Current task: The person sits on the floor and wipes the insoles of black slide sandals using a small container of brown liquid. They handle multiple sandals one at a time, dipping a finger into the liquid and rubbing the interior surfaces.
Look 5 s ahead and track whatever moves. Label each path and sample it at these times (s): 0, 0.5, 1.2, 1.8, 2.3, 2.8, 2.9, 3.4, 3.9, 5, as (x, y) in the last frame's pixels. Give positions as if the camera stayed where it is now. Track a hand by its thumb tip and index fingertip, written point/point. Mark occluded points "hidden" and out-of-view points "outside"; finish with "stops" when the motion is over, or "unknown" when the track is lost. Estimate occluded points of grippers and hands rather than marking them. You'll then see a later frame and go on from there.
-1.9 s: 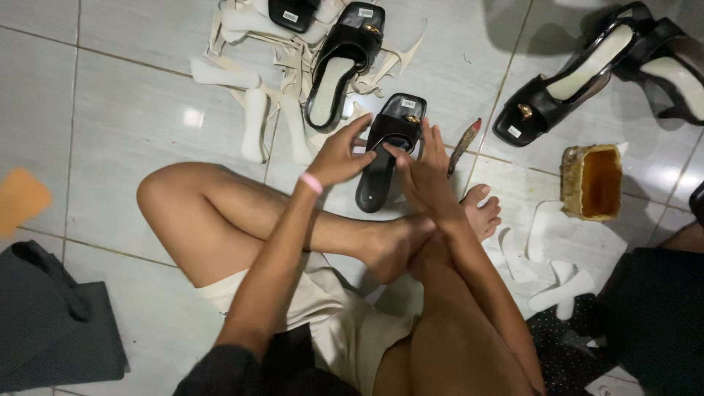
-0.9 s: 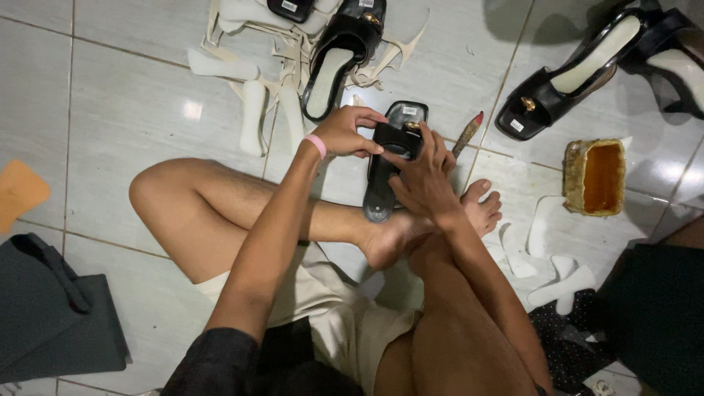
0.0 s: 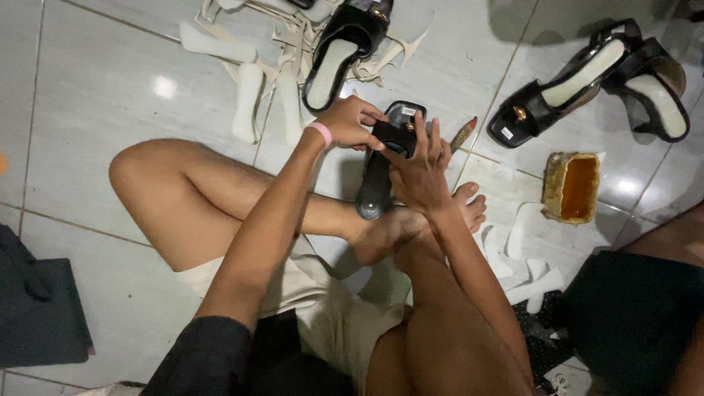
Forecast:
black slide sandal with gold buckle and dark insole: (388, 156) (388, 160) (388, 163) (383, 161) (382, 167) (378, 164) (379, 166) (381, 163) (387, 152) (401, 147)
left hand: (380, 149)/(389, 121) (384, 152)/(393, 126) (378, 155)/(387, 129) (368, 151)/(378, 127) (362, 160)/(379, 128) (354, 224)/(353, 171) (357, 233)/(359, 178) (362, 227)/(366, 168) (366, 216)/(367, 157) (378, 204)/(375, 153)
right hand: (394, 167)/(381, 147) (394, 170)/(380, 151) (391, 191)/(375, 170) (404, 203)/(390, 183) (420, 216)/(411, 198) (389, 191)/(374, 164) (386, 186)/(373, 160) (386, 193)/(368, 170) (397, 207)/(380, 189) (597, 243)/(593, 226)

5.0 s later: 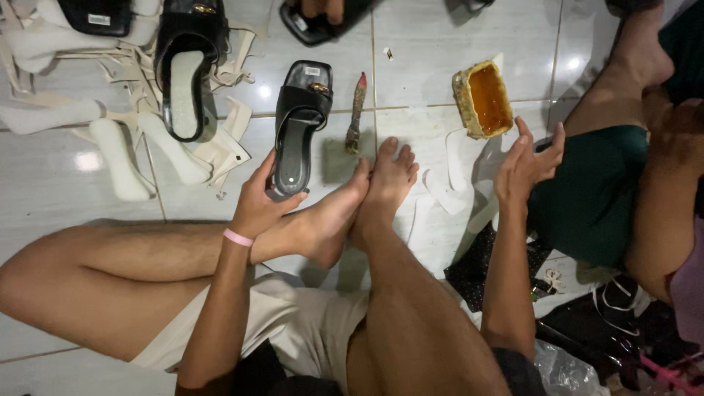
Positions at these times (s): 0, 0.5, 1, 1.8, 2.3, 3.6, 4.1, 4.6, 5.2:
left hand: (305, 194)/(278, 145) (308, 198)/(277, 143) (287, 183)/(280, 150) (308, 194)/(284, 152) (308, 196)/(285, 153) (304, 194)/(284, 151) stops
right hand: (525, 139)/(519, 122) (540, 151)/(542, 124) (308, 166)/(291, 158) (305, 167)/(289, 156) (309, 167)/(291, 156) (309, 188)/(294, 180) (304, 175)/(288, 166) (306, 183)/(292, 176) (325, 185)/(312, 181)

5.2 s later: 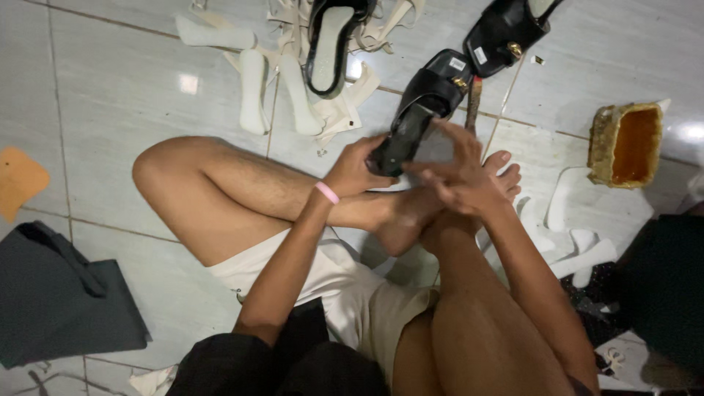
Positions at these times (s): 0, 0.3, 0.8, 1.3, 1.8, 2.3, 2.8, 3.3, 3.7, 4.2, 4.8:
black slide sandal with gold buckle and dark insole: (421, 111) (386, 142) (404, 131) (401, 128) (406, 130) (411, 137) stops
left hand: (394, 183)/(393, 134) (328, 175)/(351, 133) (400, 92)/(408, 60) (385, 132)/(390, 125) (393, 120)/(395, 109) (401, 129)/(407, 116) stops
right hand: (426, 179)/(412, 170) (566, 165)/(558, 143) (638, 160)/(626, 144) (683, 195)/(674, 174) (578, 216)/(603, 185) (438, 108)/(430, 82) (428, 106)/(417, 81) (444, 109)/(438, 91) (426, 103)/(423, 81) (436, 101)/(433, 80) (442, 112)/(438, 94)

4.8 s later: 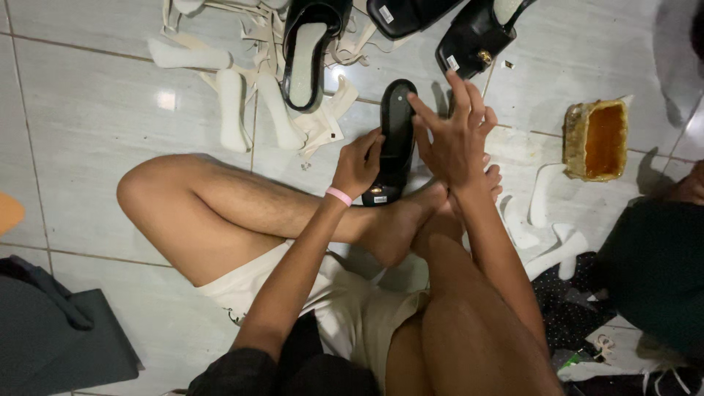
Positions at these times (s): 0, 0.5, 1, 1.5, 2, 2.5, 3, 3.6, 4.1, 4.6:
black slide sandal with gold buckle and dark insole: (393, 143) (392, 143) (392, 143) (392, 144) (402, 146) (401, 145) (408, 152) (394, 171) stops
left hand: (381, 138)/(385, 125) (379, 138)/(385, 123) (382, 136)/(387, 126) (380, 142)/(384, 133) (389, 148)/(394, 131) (401, 177)/(389, 124) (395, 190)/(404, 136) (382, 201)/(388, 153) stops
right hand: (419, 120)/(414, 103) (411, 109)/(407, 87) (408, 109)/(401, 89) (519, 131)/(518, 112) (601, 161)/(588, 148) (658, 203)/(636, 184) (506, 178)/(495, 143) (442, 150)/(429, 130) (441, 145)/(425, 126) (437, 144)/(427, 126)

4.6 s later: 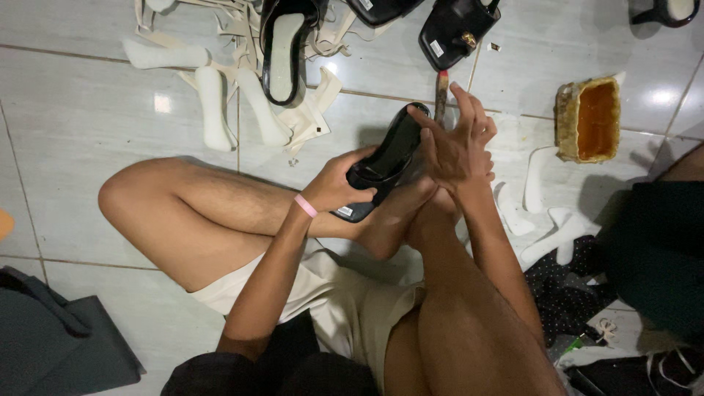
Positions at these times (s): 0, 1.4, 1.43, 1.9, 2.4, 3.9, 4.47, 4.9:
right hand: (426, 132)/(414, 114) (437, 143)/(432, 125) (437, 143)/(432, 125) (412, 154)/(402, 136) (412, 151)/(402, 136) (413, 140)/(406, 123) (410, 153)/(401, 136) (426, 132)/(419, 113)

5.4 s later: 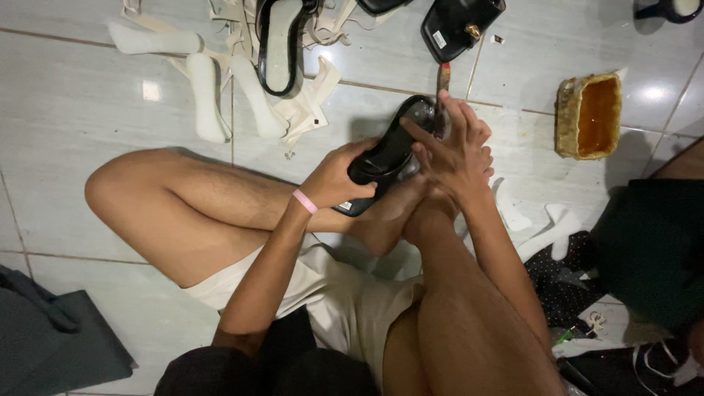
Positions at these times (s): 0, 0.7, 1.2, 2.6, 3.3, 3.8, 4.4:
black slide sandal with gold buckle and dark insole: (384, 155) (382, 136) (385, 135) (389, 131) (391, 131) stops
left hand: (374, 187)/(377, 137) (359, 170)/(344, 133) (356, 167)/(348, 138) (360, 161)/(355, 119) (359, 161)/(354, 120) (364, 160)/(355, 118) (365, 164)/(356, 122)
right hand: (406, 145)/(398, 126) (597, 133)/(591, 115) (623, 165)/(616, 142) (395, 147)/(383, 129) (396, 150)/(386, 128) (427, 135)/(415, 111) (402, 143)/(390, 124)

